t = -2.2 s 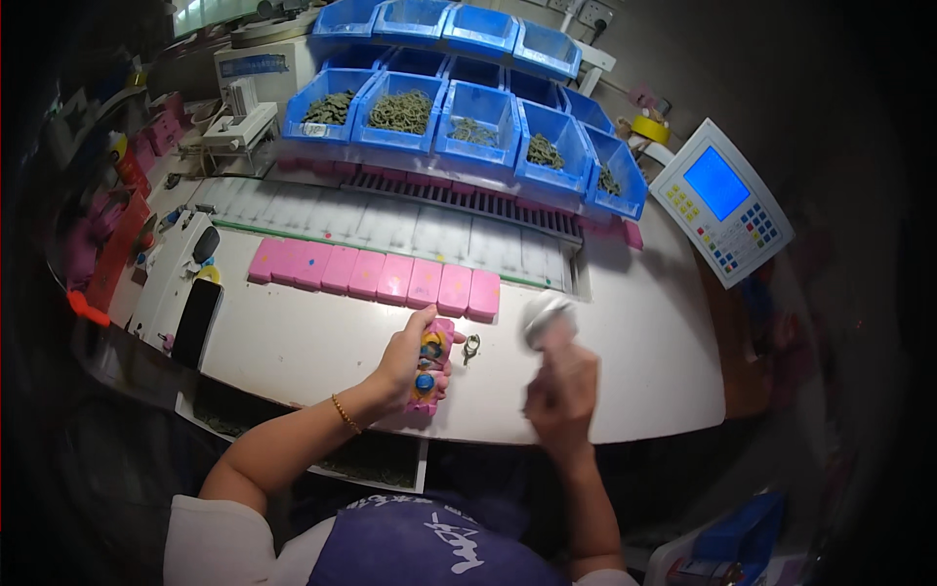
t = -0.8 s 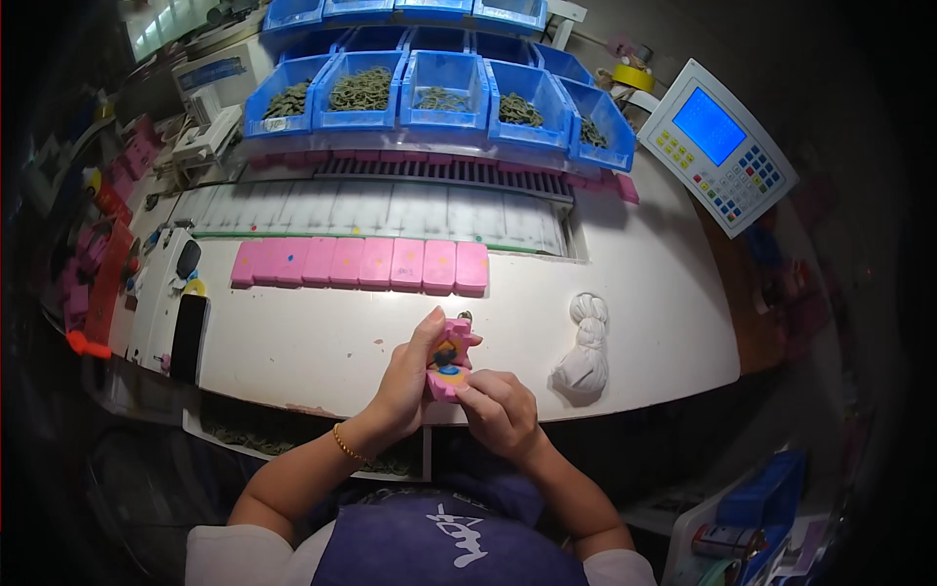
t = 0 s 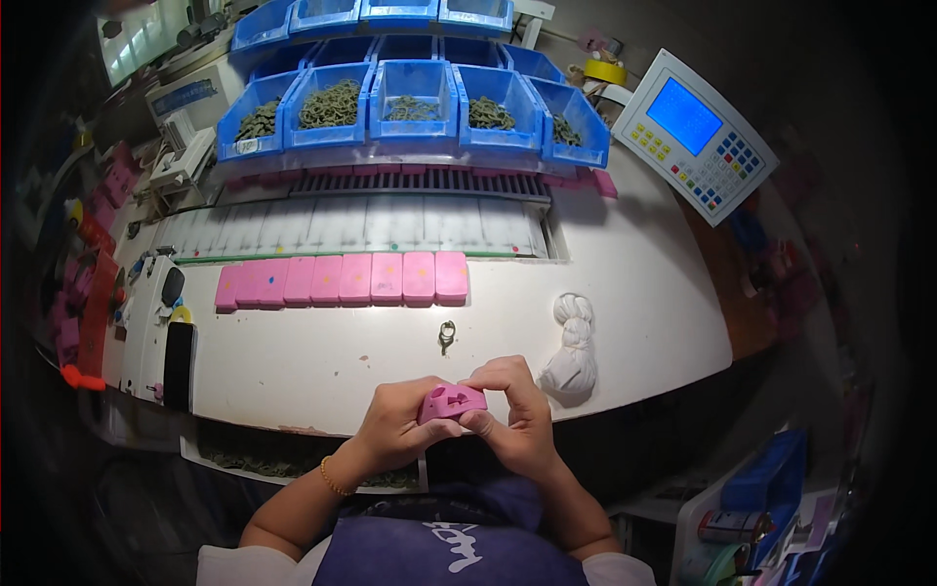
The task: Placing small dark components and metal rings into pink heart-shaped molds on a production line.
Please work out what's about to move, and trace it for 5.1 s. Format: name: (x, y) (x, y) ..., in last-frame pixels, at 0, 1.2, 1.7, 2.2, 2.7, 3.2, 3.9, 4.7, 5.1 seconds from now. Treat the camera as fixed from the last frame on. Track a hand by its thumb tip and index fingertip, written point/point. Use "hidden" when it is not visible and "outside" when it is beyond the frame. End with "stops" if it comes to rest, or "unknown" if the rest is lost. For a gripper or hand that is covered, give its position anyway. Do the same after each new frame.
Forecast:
pink rubber mold: (452, 403) (340, 216) (296, 211) stops
dark olive ring: (447, 335) (447, 335) (447, 335) (460, 356) (466, 379) (469, 379) (466, 380) (462, 389) (469, 373)
left hand: (466, 424)/(460, 399) (351, 228)/(333, 206) (420, 338)/(398, 335) (439, 366)/(434, 375) (441, 395)/(455, 406) (445, 403)/(460, 400) (446, 403)/(454, 405) (432, 416)/(436, 416) (359, 459)/(361, 455)
right hand: (456, 414)/(467, 382) (482, 380)/(481, 373) (488, 375)/(487, 368) (457, 380)/(449, 367) (467, 385)/(457, 389) (470, 385)/(460, 387) (461, 394)/(457, 389) (451, 400)/(453, 391) (460, 383)/(468, 375)

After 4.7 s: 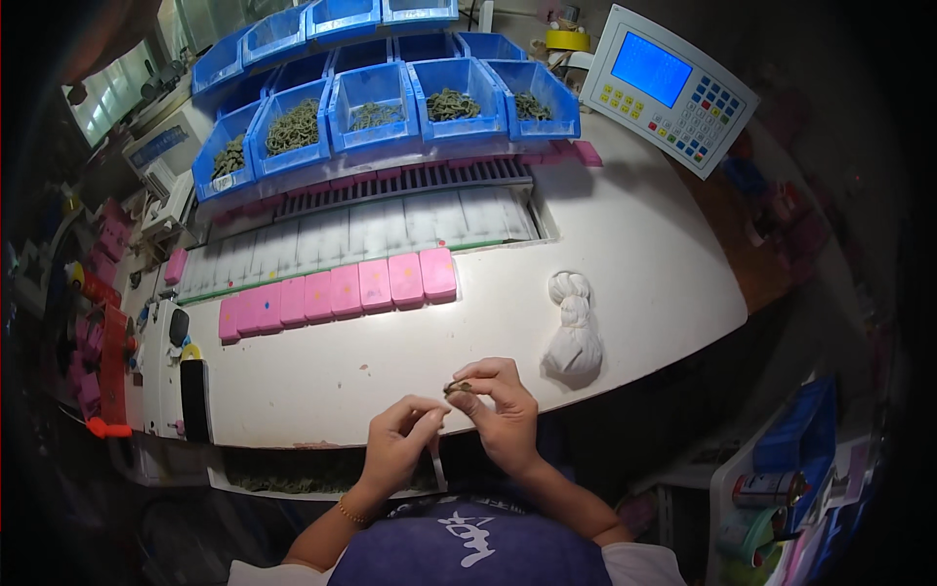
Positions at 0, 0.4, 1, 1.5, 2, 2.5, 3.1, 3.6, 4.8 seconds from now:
dark olive ring: (457, 387) (460, 371) (516, 258) (525, 136) (526, 153) (448, 336) (449, 381) (448, 391) (450, 395)
left hand: (435, 417)/(440, 416) (374, 467)/(376, 463) (377, 485)/(380, 481) (376, 479)/(376, 474) (376, 473)/(374, 468) (430, 391)/(425, 368) (442, 391)/(437, 372) (440, 397)/(436, 385) (444, 401)/(441, 393)
right hand: (450, 399)/(451, 389) (457, 380)/(463, 371) (517, 255)/(523, 254) (523, 141)/(527, 134) (515, 162)/(528, 148) (444, 345)/(451, 337) (439, 386)/(460, 372) (464, 398)/(481, 364) (463, 399)/(460, 358)

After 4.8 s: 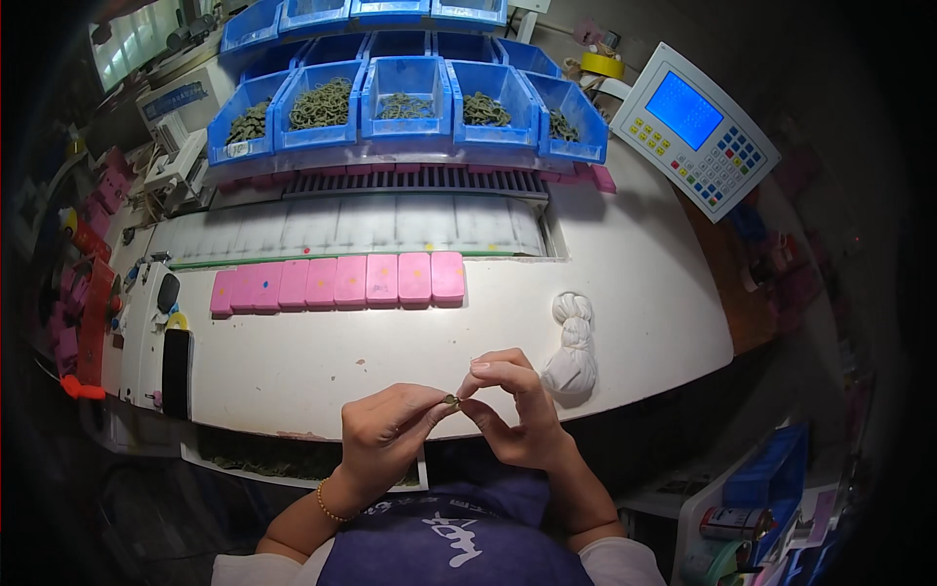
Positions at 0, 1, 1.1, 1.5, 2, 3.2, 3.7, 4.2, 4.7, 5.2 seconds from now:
pink rubber mold: (447, 277) (447, 277) (447, 277) (447, 277) (456, 289) (439, 392) (414, 391) (428, 375) (453, 368) (457, 376)
dark olive ring: (452, 400) (435, 385) (433, 381) (575, 141) hidden hidden hidden hidden hidden hidden
left hand: (448, 406)/(446, 398) (434, 397)/(432, 383) (433, 391)/(429, 376) (442, 386)/(444, 370) (402, 376)/(419, 385) (443, 422)/(424, 385) (403, 381)/(389, 378) (415, 373)/(406, 392) (439, 378)/(423, 391) (439, 379)/(427, 390)
right hand: (466, 406)/(475, 367) (454, 399)/(452, 367) (446, 404)/(442, 381) (573, 153)/(575, 162) (442, 320)/(442, 250) (468, 372)/(438, 372) (409, 370)/(413, 359) (438, 388)/(444, 367) (450, 386)/(454, 373) (466, 366)/(465, 354)

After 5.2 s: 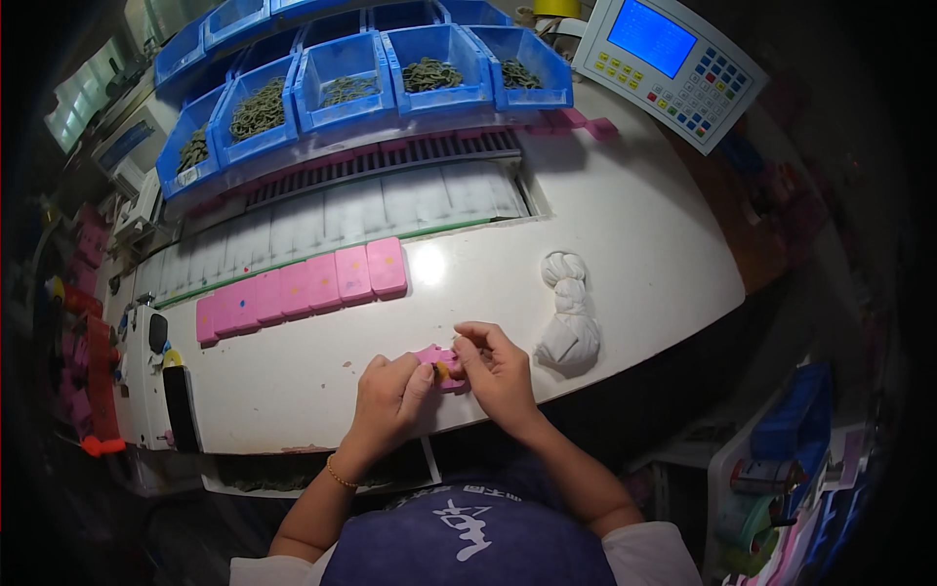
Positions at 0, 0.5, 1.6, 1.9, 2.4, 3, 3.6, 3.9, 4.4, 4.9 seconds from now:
white knotted cloth pouch: (567, 311) (567, 311) (567, 311) (567, 311) (567, 311) (567, 311) (567, 311) (559, 312) (442, 369) (464, 392)
pink rubber mold: (442, 368) (438, 361) (431, 368) (424, 369) (426, 368) (415, 382) (383, 403) (402, 396) (416, 435) (414, 387)
dark olive ring: hidden hidden (431, 371) (427, 372) (431, 370) (462, 332) stops
left hand: (428, 371)/(419, 383) (434, 370)/(423, 383) (405, 367)/(403, 386) (386, 362)/(390, 391) (383, 359)/(389, 390) (383, 376)/(377, 397) (341, 332)/(418, 360) (380, 322)/(437, 360) (399, 326)/(435, 352) (379, 313)/(436, 337)
right hand: (456, 351)/(453, 338) (447, 375)/(446, 357) (447, 371)/(445, 364) (446, 372)/(445, 363) (454, 372)/(450, 361) (439, 391)/(444, 363) (491, 383)/(493, 371) (557, 305)/(560, 269) (467, 401)/(421, 389) (500, 431)/(457, 410)

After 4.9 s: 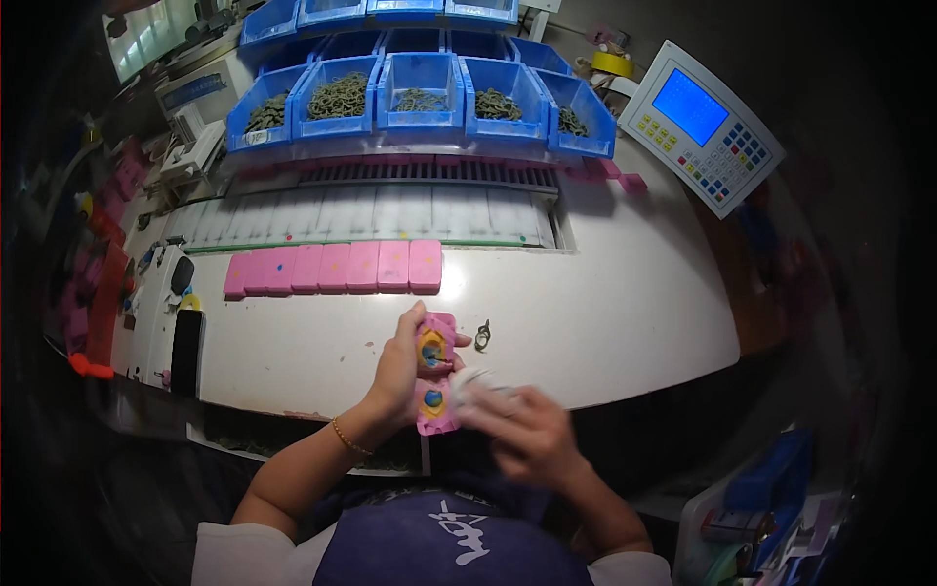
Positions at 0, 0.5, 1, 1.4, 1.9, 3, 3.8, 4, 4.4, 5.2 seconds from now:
white knotted cloth pouch: (477, 388) (602, 336) stops
pink rubber mold: (435, 374) (460, 379) (476, 392) (496, 398) (492, 388) (372, 349) (354, 193) (356, 197) (265, 198) (265, 198)
dark olive ring: (482, 337) (482, 337) (482, 337) (482, 337) (482, 337) (482, 337) (492, 332) (505, 320) (482, 333) (477, 342)
left hand: (416, 303)/(459, 337) (430, 317)/(457, 356) (456, 356)/(463, 381) (498, 429)/(486, 379) (480, 412)/(471, 383) (368, 355)/(366, 333) (361, 202)/(346, 182) (360, 205)/(346, 189) (457, 364)/(469, 353) (458, 370)/(463, 356)
right hand: (502, 431)/(472, 400) (463, 417)/(463, 408) (471, 413)/(472, 408) (469, 412)/(493, 368) (479, 412)/(484, 381) (431, 454)/(405, 436) (501, 345)/(502, 334) (504, 339)/(499, 331) (488, 345)/(471, 340) (478, 358)/(468, 348)

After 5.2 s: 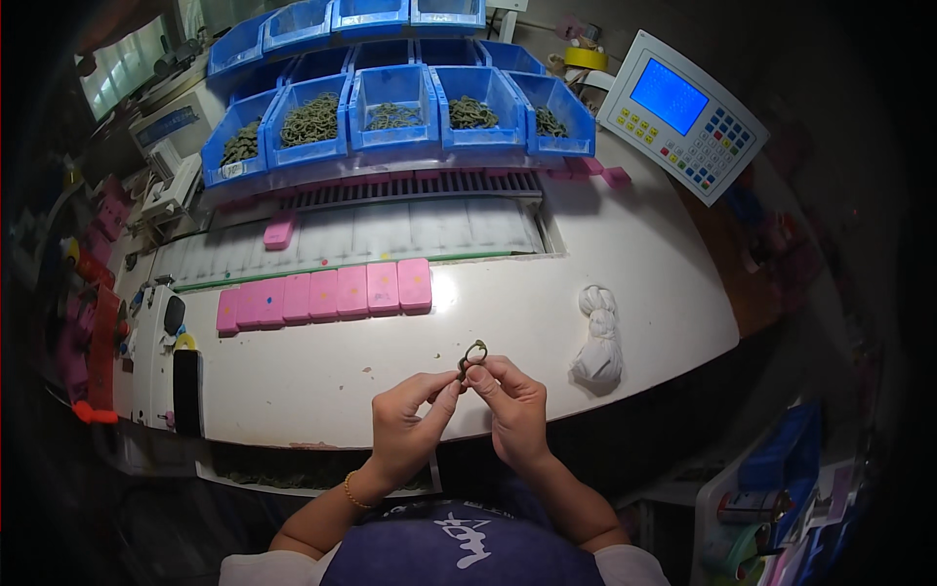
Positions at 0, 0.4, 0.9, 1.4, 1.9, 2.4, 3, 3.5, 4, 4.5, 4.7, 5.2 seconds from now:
pink rubber mold: (414, 284) (414, 284) (414, 284) (414, 284) (414, 284) (414, 284) (414, 284) (429, 299) (441, 386) (448, 398) stops
dark olive ring: (473, 359) (474, 360) (480, 363) (478, 372) (486, 363) (586, 160) hidden hidden hidden hidden hidden hidden
left hand: (456, 389)/(460, 375) (457, 386)/(455, 378) (454, 386)/(454, 379) (396, 446)/(397, 449) (381, 471)/(382, 466) (381, 471)/(381, 466) (373, 446)/(375, 437) (435, 328)/(419, 269) (458, 414)/(448, 363) (454, 416)/(443, 377) (459, 415)/(437, 380) (452, 424)/(427, 400)
right hand: (475, 375)/(465, 365) (473, 379)/(463, 370) (474, 381)/(464, 371) (472, 381)/(476, 369) (478, 375)/(484, 362) (580, 183)/(585, 179) (394, 444)/(389, 402) (465, 393)/(470, 367) (469, 374)/(447, 357) (458, 395)/(440, 373) (472, 382)/(446, 378) (484, 360)/(471, 371)

